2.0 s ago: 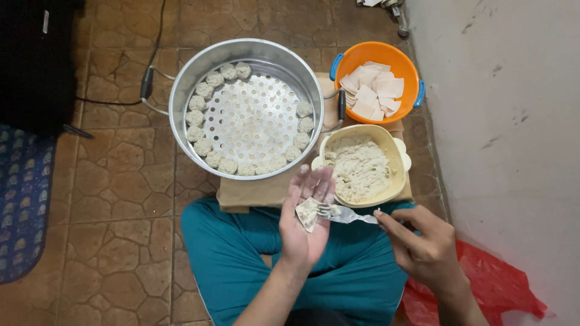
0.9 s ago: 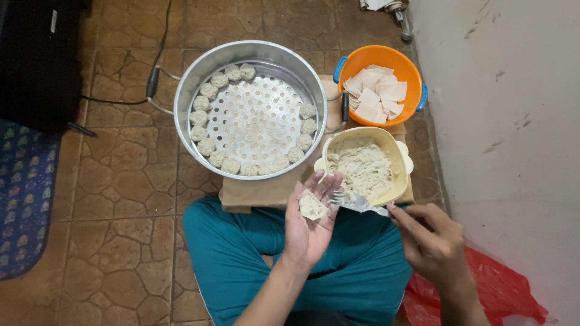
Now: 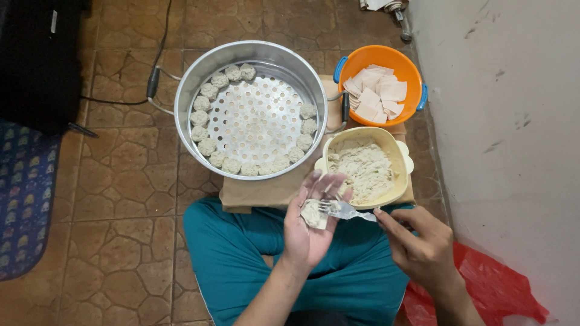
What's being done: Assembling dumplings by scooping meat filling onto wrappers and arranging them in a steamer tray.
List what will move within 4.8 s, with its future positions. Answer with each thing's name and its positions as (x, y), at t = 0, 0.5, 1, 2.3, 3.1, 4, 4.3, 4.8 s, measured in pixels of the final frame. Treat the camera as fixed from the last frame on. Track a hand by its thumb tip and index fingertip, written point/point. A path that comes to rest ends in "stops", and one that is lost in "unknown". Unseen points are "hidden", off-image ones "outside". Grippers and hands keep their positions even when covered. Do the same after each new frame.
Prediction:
metal fork: (357, 214) (363, 209) (370, 205) (353, 162) (341, 204) (357, 212) (355, 207) (353, 213)
dumpling wrapper with meat filling: (314, 214) (312, 202) (313, 201) (309, 197) (315, 210) (316, 214) stops
left hand: (305, 188)/(319, 169) (302, 186)/(314, 177) (301, 183)/(315, 175) (298, 181)/(315, 172) (300, 188)/(323, 175) (301, 191)/(320, 185) (297, 195)/(325, 185) (311, 195)/(316, 186)
right hand: (389, 224)/(377, 210) (398, 221)/(382, 205) (401, 215)/(390, 204) (364, 162)/(368, 164) (370, 204)/(352, 199) (397, 204)/(378, 205) (392, 222)/(374, 206) (392, 219)/(371, 209)

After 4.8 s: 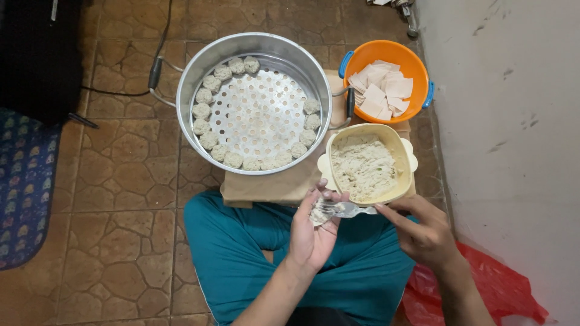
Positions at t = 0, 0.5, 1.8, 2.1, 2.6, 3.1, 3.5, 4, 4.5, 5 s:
left hand: (317, 191)/(322, 182) (303, 183)/(330, 172) (304, 187)/(310, 179) (296, 191)/(318, 170) (309, 196)/(308, 176) (313, 188)/(328, 175) (312, 191)/(311, 173) (321, 192)/(334, 172) (312, 194)/(313, 177) (297, 188)/(314, 172)
right hand: (397, 217)/(377, 206) (393, 220)/(374, 208) (392, 224)/(369, 213) (405, 222)/(380, 209) (406, 222)/(391, 209) (403, 213)/(383, 209) (401, 226)/(378, 211) (403, 213)/(381, 206) (404, 228)/(379, 208) (403, 227)/(378, 215)

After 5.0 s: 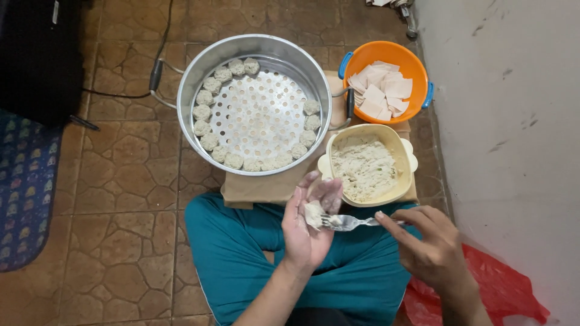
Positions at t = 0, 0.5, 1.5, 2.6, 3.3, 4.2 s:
metal fork: (361, 222) (362, 212) (376, 198) (389, 151) (377, 150) (368, 201)
dumpling wrapper with meat filling: (314, 215) (312, 211) (308, 205) (314, 190) (313, 188) (324, 202)
left hand: (299, 189)/(315, 173) (312, 191)/(320, 171) (307, 183)/(320, 171) (307, 170)/(326, 163) (306, 168)/(326, 162) (317, 178)/(336, 167)
right hand: (404, 228)/(379, 216) (406, 219)/(383, 209) (417, 213)/(398, 200) (406, 155)/(409, 161) (386, 151)/(388, 154) (383, 204)/(377, 200)

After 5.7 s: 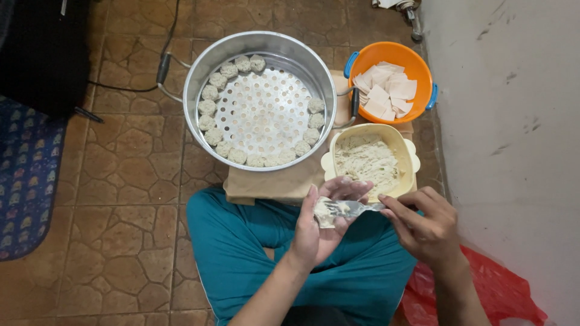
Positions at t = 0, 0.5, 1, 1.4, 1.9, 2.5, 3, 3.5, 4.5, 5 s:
left hand: (314, 184)/(345, 177) (328, 184)/(345, 179) (293, 180)/(341, 174) (324, 193)/(331, 174) (324, 195)/(346, 168) (315, 187)/(320, 172) (327, 188)/(347, 168) (317, 187)/(322, 171) (307, 184)/(327, 176) (328, 191)/(342, 178)
right hand: (387, 208)/(382, 196) (390, 203)/(383, 197) (391, 211)/(387, 202) (388, 215)/(385, 207) (398, 207)/(398, 200) (389, 215)/(385, 206) (399, 207)/(396, 203) (393, 214)/(388, 204) (387, 220)/(382, 207) (389, 213)/(381, 205)

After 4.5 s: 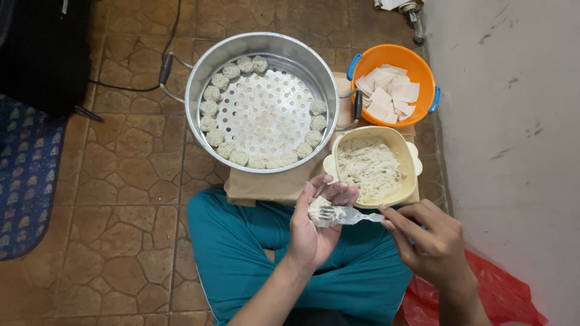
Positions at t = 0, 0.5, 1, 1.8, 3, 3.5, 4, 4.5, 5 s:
metal fork: (361, 216) (362, 216) (368, 215) (371, 215) (371, 213) (374, 207) (397, 170) (386, 152) (368, 148)
dumpling wrapper with meat filling: (321, 212) (325, 215) (320, 212) (328, 213) (327, 214) (324, 207) (319, 194) stops
left hand: (307, 184)/(327, 175) (328, 191)/(342, 178) (302, 188)/(333, 173) (298, 187)/(335, 171) (321, 181)/(341, 167) (324, 185)/(328, 167) (302, 167)/(321, 163) (308, 168)/(325, 161) (310, 170)/(329, 162)
right hand: (387, 220)/(383, 207) (389, 213)/(381, 205) (398, 218)/(391, 206) (400, 215)/(396, 206) (399, 212)/(392, 204) (402, 213)/(393, 200) (418, 172)/(426, 181) (400, 152)/(408, 160) (381, 147)/(388, 156)

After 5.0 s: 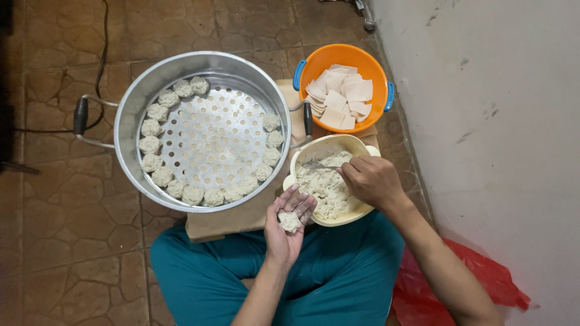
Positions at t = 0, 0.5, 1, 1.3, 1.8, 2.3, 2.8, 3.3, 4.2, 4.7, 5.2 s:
metal fork: (331, 168) (337, 172) (342, 173) (358, 174) (345, 225) (335, 237) (333, 244) (351, 244) (339, 248) stops
dumpling wrapper with meat filling: (290, 221) (290, 222) (284, 224) (287, 225) (302, 232) (295, 249) (292, 258) (293, 256) (298, 257) (284, 254) (291, 254)
left hand: (275, 198)/(294, 185) (275, 200)/(295, 187) (268, 204)/(286, 191) (272, 205)/(286, 192) (278, 207)/(300, 194) (283, 221)/(298, 214) (274, 227)/(300, 218) (280, 224)/(297, 217) (296, 226)/(316, 214) (277, 229)/(285, 209) (292, 232)/(298, 211)
right hand: (344, 165)/(353, 173) (350, 169)/(358, 172) (356, 171)/(361, 174) (370, 172)/(372, 180) (362, 218)/(366, 223) (369, 229)/(361, 229) (357, 241)/(347, 230) (376, 237)/(374, 228) (365, 237)/(354, 234) (366, 248)/(359, 238) (366, 244)/(355, 239)

